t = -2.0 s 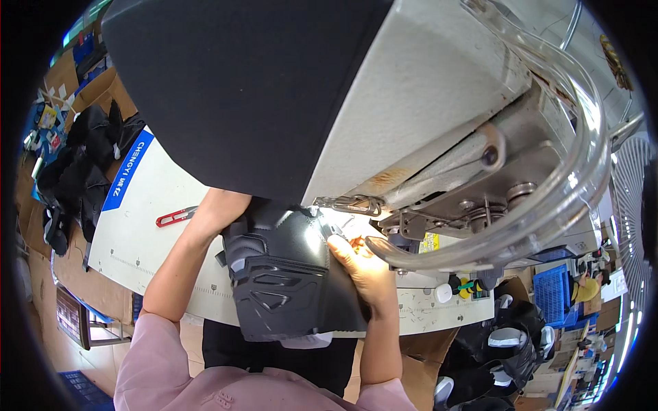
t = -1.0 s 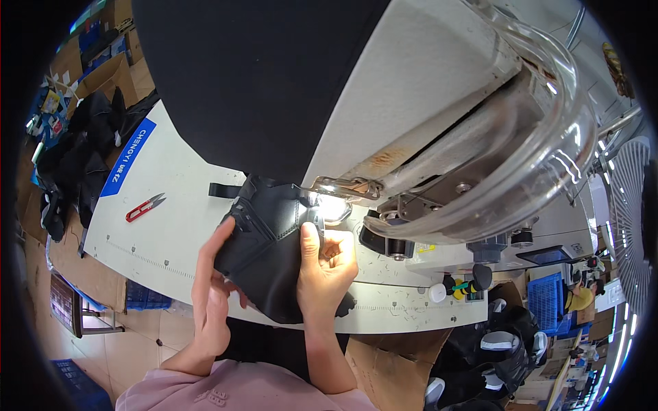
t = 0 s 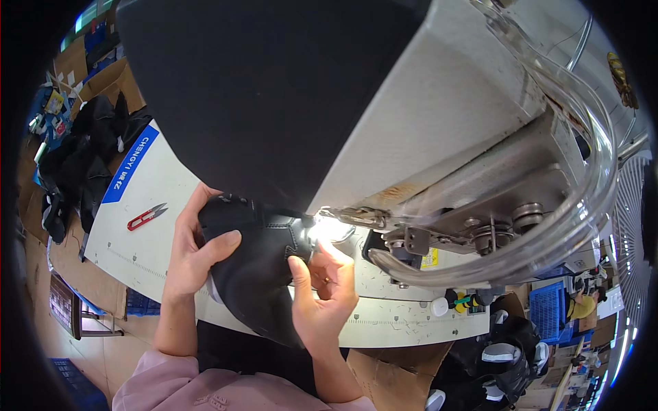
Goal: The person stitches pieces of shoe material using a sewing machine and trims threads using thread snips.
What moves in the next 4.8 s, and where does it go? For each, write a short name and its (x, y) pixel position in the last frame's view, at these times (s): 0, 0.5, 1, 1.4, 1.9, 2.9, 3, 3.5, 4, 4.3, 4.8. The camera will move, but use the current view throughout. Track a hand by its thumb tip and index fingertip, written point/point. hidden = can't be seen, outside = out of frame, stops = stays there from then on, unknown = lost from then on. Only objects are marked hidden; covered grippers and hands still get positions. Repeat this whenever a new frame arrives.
black shoe upper: (257, 265) (261, 266) (269, 264) (293, 269) (286, 265) (261, 252) (263, 253) (252, 245) (249, 244) (256, 253) (268, 257)
left hand: (237, 236)/(231, 200) (241, 238)/(235, 199) (242, 250)/(235, 219) (295, 300)/(270, 289) (276, 273)/(253, 259) (251, 202)/(255, 174) (250, 211)/(249, 181) (245, 198)/(255, 184) (239, 183)/(240, 165) (256, 201)/(259, 183) (246, 213)/(248, 193)
right hand: (297, 265)/(319, 250) (300, 266)/(318, 251) (308, 260)/(323, 243) (335, 259)/(337, 241) (328, 259)/(337, 239) (298, 259)/(325, 237) (297, 258)/(325, 237) (294, 247)/(319, 238) (292, 249)/(314, 240) (296, 256)/(316, 240) (306, 256)/(325, 241)

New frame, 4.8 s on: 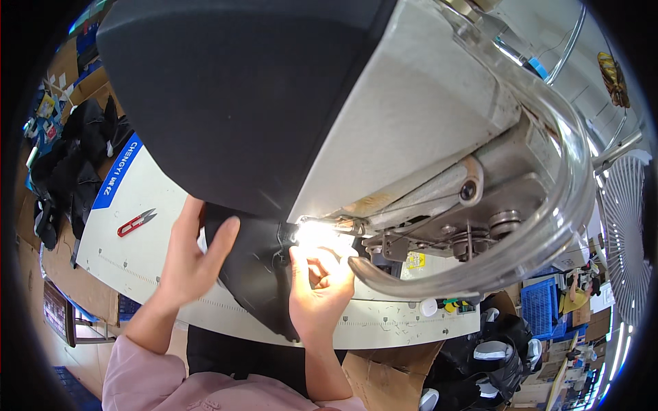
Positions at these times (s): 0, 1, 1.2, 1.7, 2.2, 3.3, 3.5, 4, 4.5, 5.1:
black shoe upper: (255, 262) (273, 294) (270, 298) (275, 294) (266, 288) (268, 272) (264, 272) (271, 290) (273, 284) (266, 272)
left hand: (232, 219)/(234, 199) (296, 248)/(272, 220) (287, 243)/(269, 219) (278, 235)/(275, 205) (274, 229)/(275, 213) (267, 226)/(263, 219) (286, 277)/(262, 268) (289, 249)/(269, 232) (276, 235)/(265, 221) (268, 209)/(277, 204)
right hand: (292, 260)/(311, 245) (281, 312)/(279, 297) (281, 312)/(280, 295) (287, 309)/(283, 296) (271, 301)/(270, 290) (305, 266)/(283, 269) (312, 272)/(269, 269) (287, 281)/(266, 284) (290, 281)/(270, 286) (289, 259)/(256, 264)

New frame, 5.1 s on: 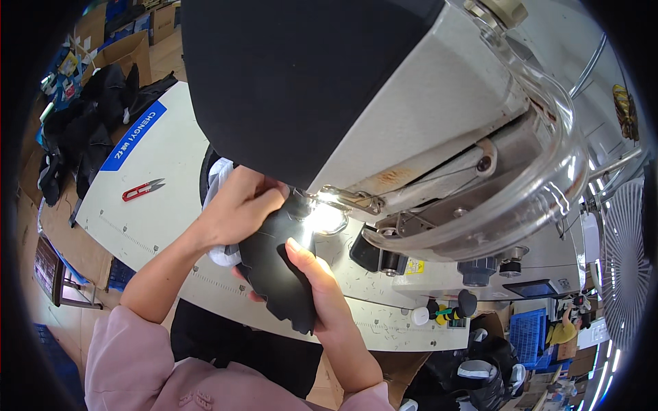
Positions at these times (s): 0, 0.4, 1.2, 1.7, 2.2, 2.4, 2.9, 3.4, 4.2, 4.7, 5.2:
black shoe upper: (269, 252) (273, 250) (256, 236) (181, 222) (215, 254) (245, 247) (254, 252) (247, 227) (243, 244) (245, 239) (242, 233)
left hand: (281, 191)/(290, 187) (281, 190)/(289, 185) (257, 245)/(270, 239) (99, 175)/(106, 126) (214, 210)/(188, 209) (261, 181)/(258, 187) (277, 183)/(281, 173) (207, 134)/(212, 120) (287, 221)/(284, 210) (298, 219)/(286, 212) (302, 215)/(294, 208)
right hand: (294, 241)/(260, 244) (298, 242)/(266, 242) (301, 251)/(296, 241) (187, 261)/(212, 250) (243, 274)/(265, 267) (278, 258)/(296, 252) (300, 242)/(305, 232) (287, 250)/(289, 248) (284, 250)/(287, 251) (293, 243)/(294, 245) (284, 245)/(288, 247)

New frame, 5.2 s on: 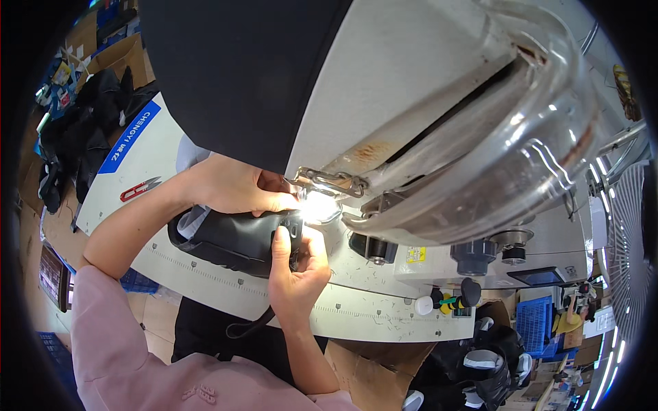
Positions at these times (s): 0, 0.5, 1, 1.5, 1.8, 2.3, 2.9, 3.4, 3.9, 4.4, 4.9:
black shoe upper: (234, 226) (235, 222) (261, 240) (262, 242) (258, 241) (258, 243) (259, 233) (256, 231) (256, 230) (260, 233) (272, 234)
left hand: (293, 204)/(286, 198) (283, 210)/(269, 194) (288, 248)/(251, 232) (283, 229)/(273, 192) (280, 219)/(273, 175) (284, 204)/(266, 187) (263, 208)/(241, 187) (248, 200)/(239, 155) (249, 191)/(237, 146) (247, 202)/(234, 164) (257, 244)/(243, 204)
right hand: (279, 236)/(282, 238) (286, 241)/(289, 241) (282, 253)/(302, 268) (287, 259)/(303, 265) (290, 253)/(307, 265) (285, 245)/(298, 254) (296, 253)/(308, 247) (300, 249)/(310, 230) (307, 245)/(317, 227) (311, 242)/(319, 225) (331, 237)/(334, 227)

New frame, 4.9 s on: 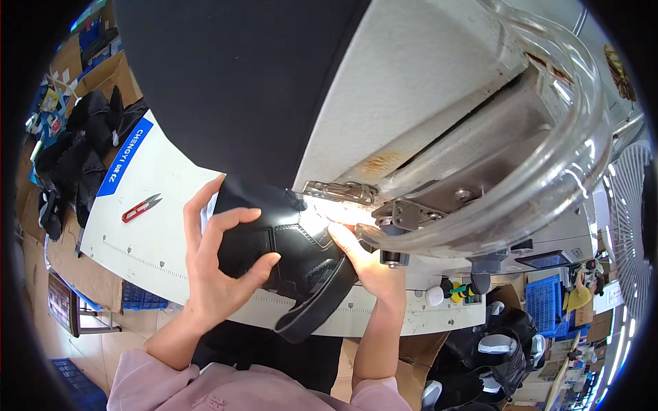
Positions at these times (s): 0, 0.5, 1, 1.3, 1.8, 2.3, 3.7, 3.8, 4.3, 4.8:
black shoe upper: (280, 241) (274, 237) (259, 221) (267, 221) stops
left hand: (265, 254)/(248, 216) (259, 233)/(250, 192) (296, 353)/(290, 298) (292, 280)/(304, 247) (273, 266)/(294, 243) (260, 257)/(285, 234) (298, 272)/(312, 244) (297, 269)/(314, 243) (269, 256)/(294, 235) (252, 230)/(276, 220)
right hand: (338, 238)/(339, 227) (330, 235)/(339, 234) (316, 236)/(321, 222) (348, 235)/(357, 224) (330, 208)/(329, 200) (341, 204)/(346, 202) (327, 218)/(326, 206) (331, 214)/(330, 204) (333, 213)/(333, 201) (351, 211)/(331, 213)

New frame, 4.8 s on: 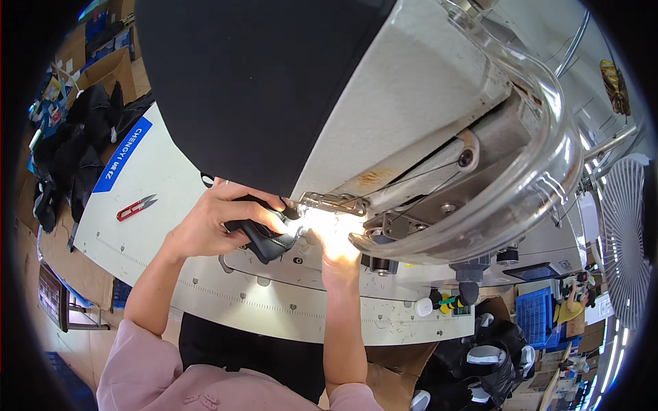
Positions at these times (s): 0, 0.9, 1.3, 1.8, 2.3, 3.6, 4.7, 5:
left hand: (246, 236)/(271, 227) (257, 251)/(280, 233) (256, 243)/(277, 225) (252, 234)/(274, 216) (256, 236)/(279, 216) (259, 261)/(282, 255) (250, 242)/(272, 236) (251, 235)/(274, 224)
right hand: (343, 221)/(324, 222) (315, 231)/(318, 225) (315, 230)/(319, 218) (316, 228)/(322, 215) (323, 228)/(327, 217) (321, 246)/(316, 234) (293, 245)/(304, 221) (295, 235)/(303, 217)

